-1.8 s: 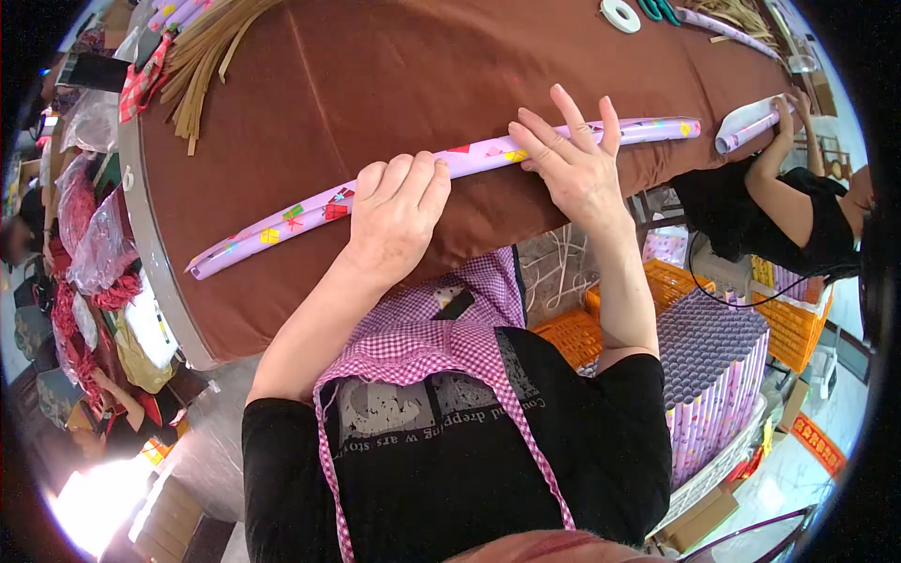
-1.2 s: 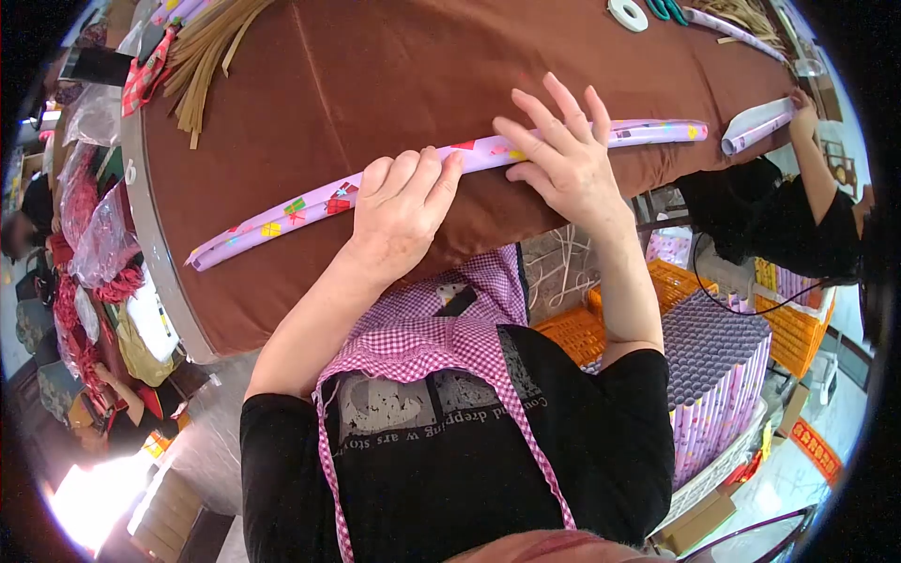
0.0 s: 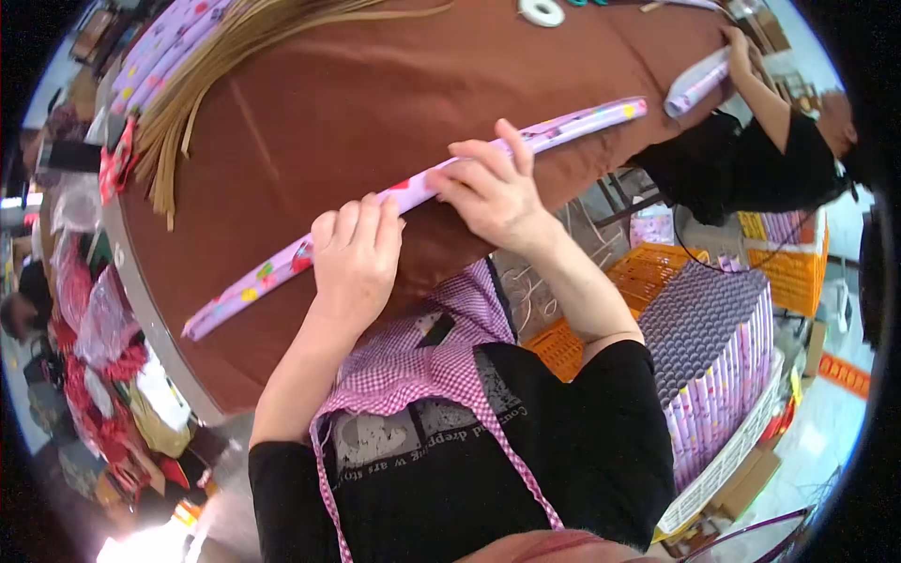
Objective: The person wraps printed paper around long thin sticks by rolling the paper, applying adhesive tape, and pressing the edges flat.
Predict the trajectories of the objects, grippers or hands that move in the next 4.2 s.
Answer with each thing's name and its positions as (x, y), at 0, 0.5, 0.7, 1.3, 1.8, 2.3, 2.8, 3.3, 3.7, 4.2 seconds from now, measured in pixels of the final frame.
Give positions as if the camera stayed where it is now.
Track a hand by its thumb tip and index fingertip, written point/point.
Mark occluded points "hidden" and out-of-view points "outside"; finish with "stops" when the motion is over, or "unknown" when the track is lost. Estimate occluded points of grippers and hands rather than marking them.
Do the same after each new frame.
lilac printed wrapping paper roll: (411, 193) (436, 176) (446, 174) (447, 175) (439, 178) (452, 171) (456, 168) (443, 171) (363, 206) (349, 218)
left hand: (393, 228)/(389, 201) (423, 204)/(423, 174) (421, 204)/(421, 178) (418, 207)/(420, 178) (414, 205)/(420, 178) (423, 205)/(427, 179) (423, 204)/(423, 179) (420, 211)/(420, 182) (421, 211)/(421, 179) (422, 210)/(420, 196)
right hand: (452, 193)/(437, 182) (446, 193)/(445, 179) (567, 143)/(580, 129) (642, 94)/(638, 104) (643, 100)/(637, 105) (642, 101)/(637, 108) (640, 100)/(636, 109) (647, 103)/(641, 102) (629, 111)/(634, 85) (454, 188)/(428, 158)

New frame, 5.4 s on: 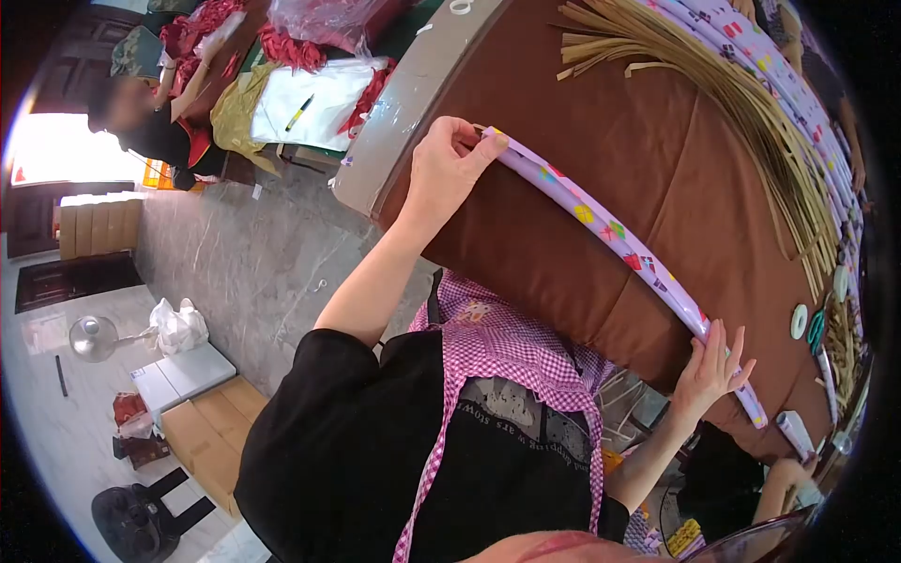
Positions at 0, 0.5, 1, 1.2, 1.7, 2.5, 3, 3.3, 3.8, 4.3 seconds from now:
lilac printed wrapping paper roll: (636, 258) (638, 255) (634, 255) (633, 253) (634, 253) (662, 292) (697, 320) (707, 323) stops
left hand: (496, 136)/(473, 133) (517, 138)/(459, 103) (488, 138)/(460, 100) (484, 136)/(463, 97) (482, 137)/(476, 105) (455, 152)/(460, 121) (677, 328)/(716, 311) (684, 326)/(712, 322) (682, 322)/(706, 321) (681, 323)/(702, 320)

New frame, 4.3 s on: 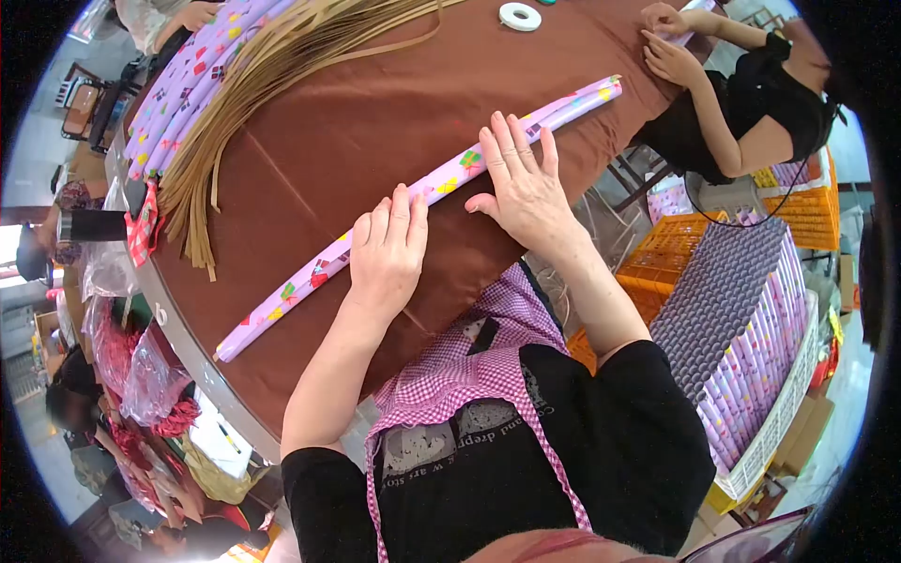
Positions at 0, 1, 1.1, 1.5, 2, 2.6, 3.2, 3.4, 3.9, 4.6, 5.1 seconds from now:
lilac printed wrapping paper roll: (431, 187) (427, 189) (427, 190) (427, 190) (451, 168) (454, 163) (451, 169) stops
left hand: (412, 227)/(415, 199) (411, 223)/(416, 198) (410, 220)/(414, 195) (414, 220)/(415, 196) (451, 191)/(449, 150) (444, 188)/(444, 146) (450, 192)/(446, 151) stops
right hand: (469, 206)/(489, 131) (499, 162)/(482, 144) (511, 159)/(496, 142) (485, 171)/(472, 150) (482, 175)/(470, 151) (460, 161)/(513, 104) (496, 168)/(547, 123) (505, 148)/(564, 106) (496, 113)/(555, 83) (549, 128)/(601, 107) (535, 99)/(591, 82)

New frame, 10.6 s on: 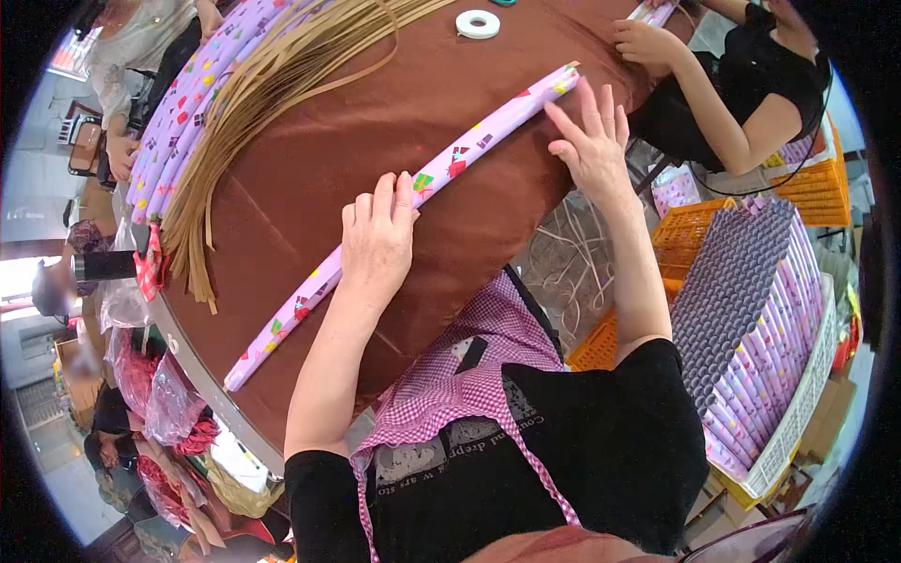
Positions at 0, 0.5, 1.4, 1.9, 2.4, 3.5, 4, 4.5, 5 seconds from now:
lilac printed wrapping paper roll: (415, 191) (415, 192) (364, 235) (340, 255) (347, 248) (334, 259) (337, 254) (331, 261) (337, 255)
left hand: (412, 215)/(404, 176) (412, 215)/(405, 176) (405, 213)/(400, 178) (410, 222)/(390, 189) (451, 279)/(391, 225) (413, 352)/(347, 308) (435, 327)/(369, 272) (422, 324)/(350, 272) (440, 302)/(372, 246)
right hand: (547, 144)/(549, 103) (560, 121)/(560, 86) (459, 174)/(427, 154) (444, 188)/(414, 164) (445, 183)/(415, 161) stops

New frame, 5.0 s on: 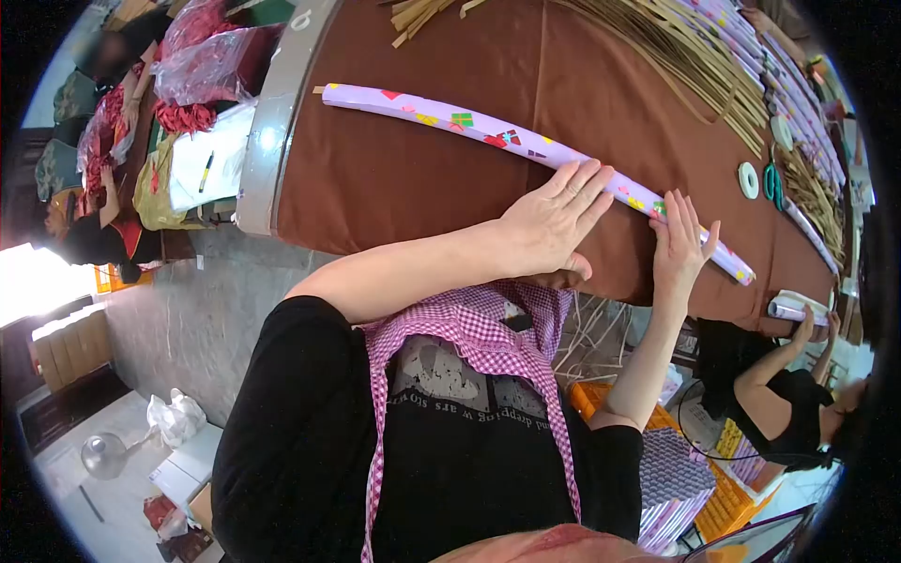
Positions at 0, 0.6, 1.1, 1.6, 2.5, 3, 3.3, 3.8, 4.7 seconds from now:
lilac printed wrapping paper roll: (555, 155) (555, 155) (545, 149) (541, 147) (533, 144) (530, 142) (528, 141) (524, 141) (513, 145)
left hand: (583, 275)/(604, 192) (571, 286)/(585, 197) (560, 283)/(569, 198) (557, 236)/(536, 141) (515, 252)/(485, 160) (506, 189)/(476, 105) (493, 195)/(460, 107) (452, 169)/(406, 86) (315, 89)/(311, 81)

